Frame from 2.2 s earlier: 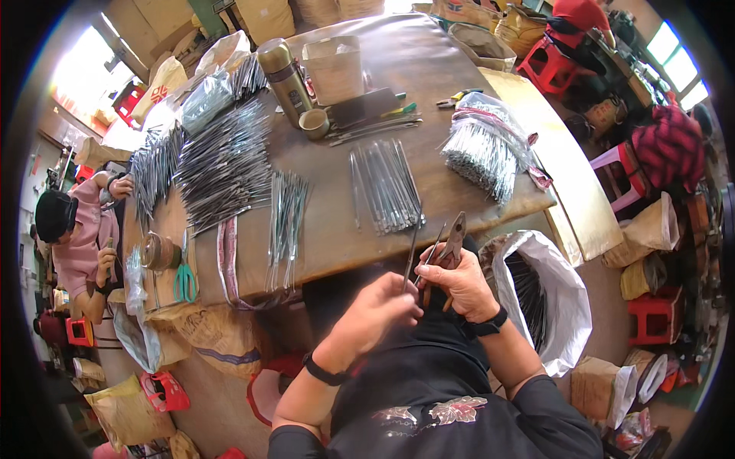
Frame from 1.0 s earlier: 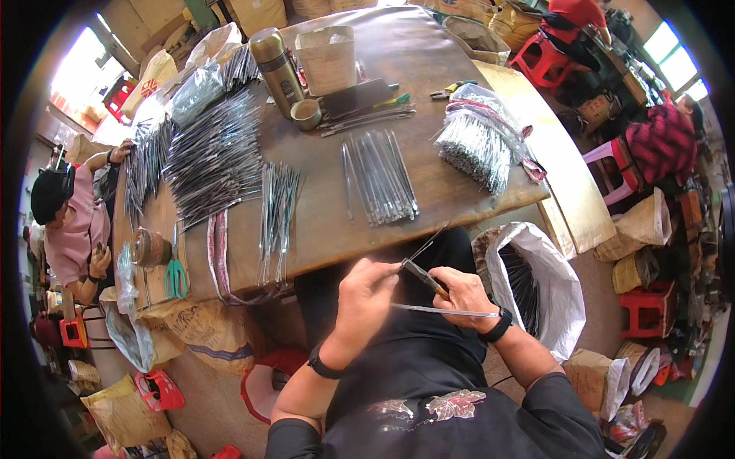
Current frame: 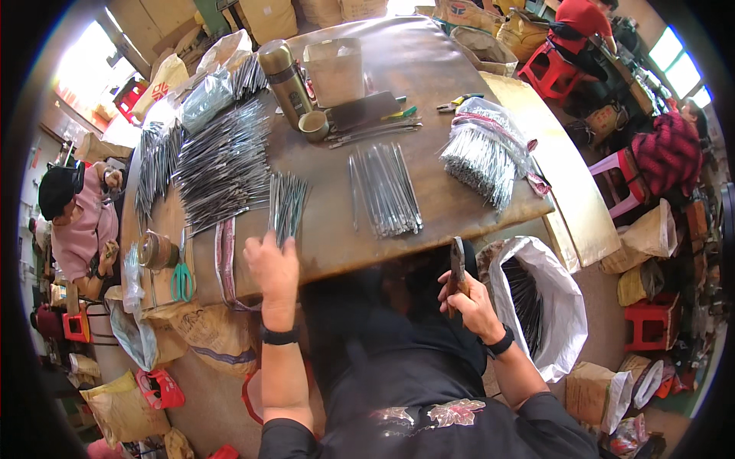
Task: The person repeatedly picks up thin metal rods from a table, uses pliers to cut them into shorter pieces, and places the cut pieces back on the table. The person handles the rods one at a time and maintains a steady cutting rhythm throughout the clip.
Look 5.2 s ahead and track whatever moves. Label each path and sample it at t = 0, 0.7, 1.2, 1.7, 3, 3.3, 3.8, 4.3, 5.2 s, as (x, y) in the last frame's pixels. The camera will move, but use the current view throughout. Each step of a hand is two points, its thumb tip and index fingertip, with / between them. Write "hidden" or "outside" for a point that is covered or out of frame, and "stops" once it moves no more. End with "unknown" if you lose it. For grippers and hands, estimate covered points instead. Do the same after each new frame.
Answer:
brown-handled pliers: (457, 267) (533, 232) (536, 216) (533, 208) (456, 275) (439, 274) (445, 263) (434, 264) (419, 290)
long hinged metal rod: (353, 193) (342, 210) (332, 231) (350, 225) (346, 241) (342, 247) (376, 242) (392, 265) (423, 325)
thin metal rod: hidden hidden hidden (521, 201) (431, 275) (433, 270) (422, 269) (421, 265) (413, 259)
left hand: (291, 239)/(277, 232) (338, 239)/(338, 234) (328, 278)/(329, 268) (348, 281)/(350, 267) (384, 299)/(379, 285) (385, 302)/(380, 291) (400, 317)/(401, 300) (395, 306)/(398, 294) (384, 291)/(388, 280)
right hand: (452, 300)/(442, 284) (523, 230)/(521, 224) (519, 210)/(522, 206) (528, 182)/(524, 183) (424, 278)/(428, 274) (407, 285)/(411, 275) (422, 272)/(422, 260) (410, 276)/(412, 270) (425, 316)/(414, 284)

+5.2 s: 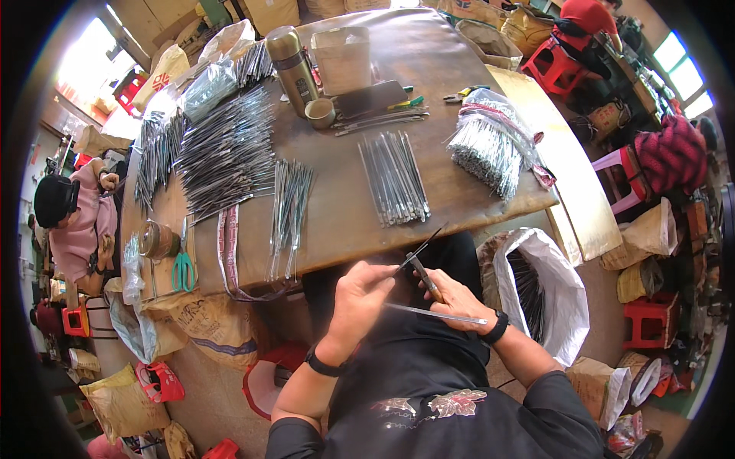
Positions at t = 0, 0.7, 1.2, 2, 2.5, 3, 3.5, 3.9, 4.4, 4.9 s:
brown-handled pliers: (425, 279) (424, 277) (432, 258) (441, 266) (525, 226) (525, 196) (539, 208) (520, 222) (458, 252) (465, 249)
long hinged metal rod: (433, 313) (441, 302) (293, 213) hidden hidden hidden hidden hidden hidden hidden
thin metal rod: (420, 248) (421, 243) (295, 209) hidden hidden hidden hidden hidden hidden hidden
long hinged metal rod: hidden hidden hidden (367, 178) (355, 196) (358, 210) (350, 218) (362, 216) (368, 225) (354, 233)
thin metal rod: hidden hidden hidden hidden hidden hidden (525, 193) (515, 203) (448, 246) (439, 250)
left hand: (392, 279)/(396, 268) (393, 278)/(394, 264) (311, 247)/(305, 237) (375, 215)/(356, 207) (353, 227)/(351, 223) (352, 250)/(352, 243) (346, 266)/(345, 257) (363, 273)/(364, 261) (395, 290)/(389, 275) (394, 290)/(387, 276)
right hand: (432, 305)/(420, 273) (437, 290)/(433, 279) (439, 282)/(432, 264) (445, 296)/(431, 281) (519, 238)/(513, 229) (508, 195)/(516, 196) (537, 189)/(527, 186) (515, 203)/(510, 200) (431, 257)/(436, 250) (436, 250)/(444, 234)

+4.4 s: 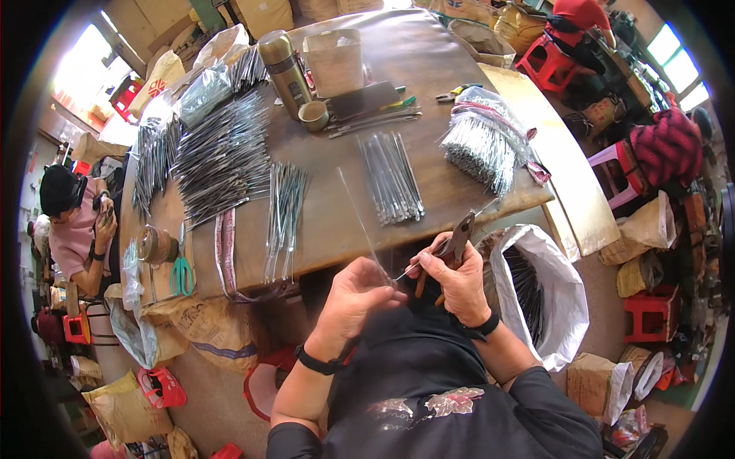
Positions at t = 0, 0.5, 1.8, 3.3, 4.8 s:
brown-handled pliers: (452, 249) (459, 246) (444, 263) (428, 251) (537, 203)
long hinged metal rod: (362, 225) (348, 233) (410, 306) (313, 209) (313, 204)
thin metal rod: (442, 243) (433, 248) (410, 245) (314, 205) hidden
left hand: (391, 289)/(384, 274) (390, 289)/(383, 275) (388, 279)/(390, 266) (315, 244)/(308, 233) (342, 262)/(346, 249)
right hand: (425, 255)/(431, 248) (430, 248)/(438, 232) (445, 278)/(424, 264) (433, 279)/(424, 262) (526, 206)/(526, 200)

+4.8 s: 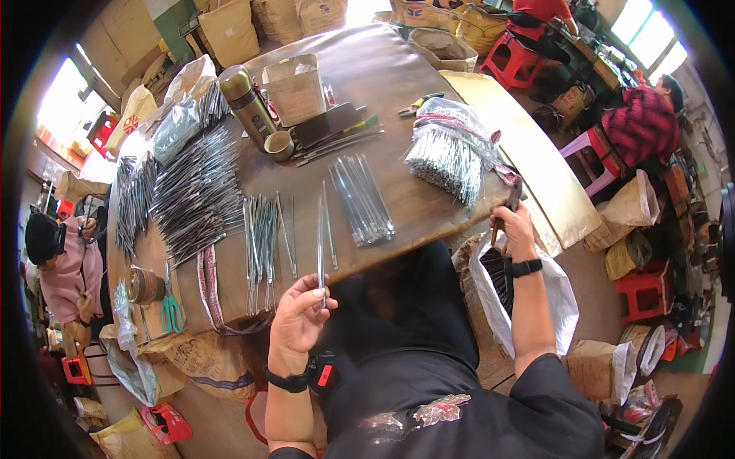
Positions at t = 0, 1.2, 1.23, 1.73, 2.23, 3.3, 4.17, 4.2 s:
brown-handled pliers: (509, 205) (444, 251) (441, 256) (429, 277) (415, 283) (425, 266) (399, 292) (399, 294)
long hinged metal rod: (320, 247) (357, 252) (360, 253) (344, 258) (329, 260) (371, 277) (413, 320) (413, 320)
thin metal rod: hidden (439, 246) (434, 250) (417, 277) (423, 267) (403, 270) (395, 257) (395, 257)
left hand: (319, 290)/(321, 276) (373, 308)/(367, 294) (375, 309)/(368, 296) (381, 310)/(371, 297) (382, 307)/(373, 297) (378, 299)/(381, 299) (363, 295)/(367, 284) (363, 295)/(367, 284)
right hand: (499, 209)/(498, 203) (433, 255)/(436, 244) (423, 263)/(427, 252) (397, 291)/(403, 284) (387, 300)/(390, 296) (398, 275)/(401, 265) (417, 311)/(400, 289) (418, 310)/(402, 289)

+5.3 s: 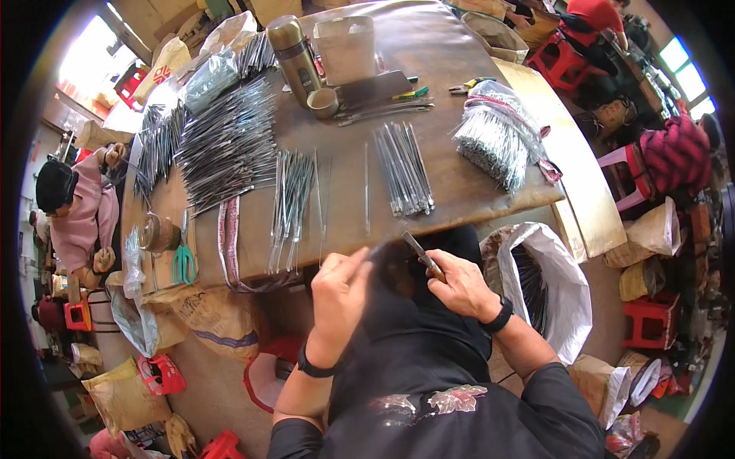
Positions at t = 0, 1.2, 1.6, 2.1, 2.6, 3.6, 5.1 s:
brown-handled pliers: (425, 258) (535, 212) (521, 185) (538, 190) (532, 191) (540, 190) (439, 248)
long hinged metal rod: (373, 252) (319, 193) (319, 193) (319, 193) (319, 193) (319, 193) hidden
long hinged metal rod: (366, 188) (339, 195) (359, 200) (334, 211) (351, 215) (347, 212) (350, 219)
thin metal rod: hidden hidden hidden hidden hidden (537, 183) (439, 234)
left hand: (365, 266)/(359, 248) (342, 235)/(341, 231) (354, 248)/(353, 239) (333, 267)/(332, 254) (346, 269)/(345, 258) (350, 274)/(348, 262) (393, 281)/(387, 273)
right hand: (436, 277)/(430, 262) (530, 218)/(528, 206) (511, 198)/(526, 189) (532, 202)/(543, 188) (529, 203)/(537, 198) (539, 173)/(536, 174) (409, 265)/(411, 257)

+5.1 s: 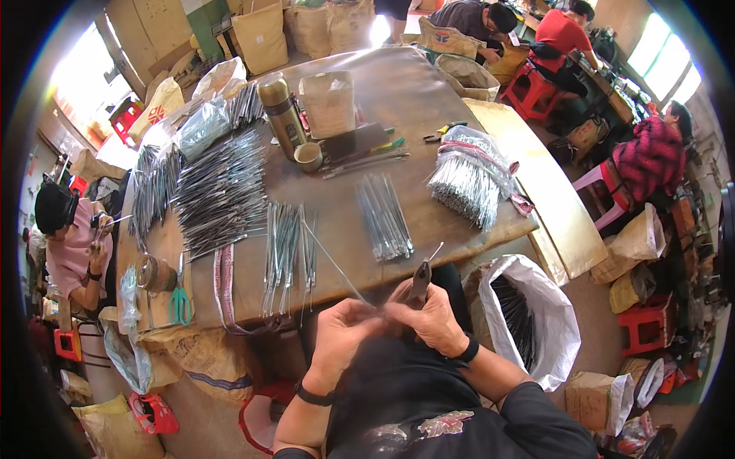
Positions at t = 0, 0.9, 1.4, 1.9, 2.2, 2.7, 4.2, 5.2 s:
brown-handled pliers: (418, 287) (425, 280) (432, 291) (411, 307) (410, 308) (405, 292) (455, 271) (519, 238)
long hinged metal rod: (336, 265) (388, 282) (397, 329) (423, 346) (427, 345) (350, 289) hidden hidden
thin metal rod: (418, 274) (408, 291) (395, 279) (404, 276) (403, 275) (354, 284) hidden hidden
long hinged metal rod: hidden hidden hidden hidden hidden hidden (345, 218) (335, 252)
left hand: (379, 319)/(373, 312) (388, 322)/(390, 318) (377, 311)/(378, 302) (377, 312)/(380, 300) (379, 310)/(381, 300) (342, 303)/(340, 294) (353, 250)/(348, 244) (347, 304)/(344, 289)
right hand: (392, 303)/(394, 296) (403, 291)/(404, 289) (435, 276)/(414, 283) (424, 327)/(408, 299) (423, 322)/(417, 308) (416, 312)/(406, 292) (453, 294)/(439, 276) (506, 241)/(508, 235)

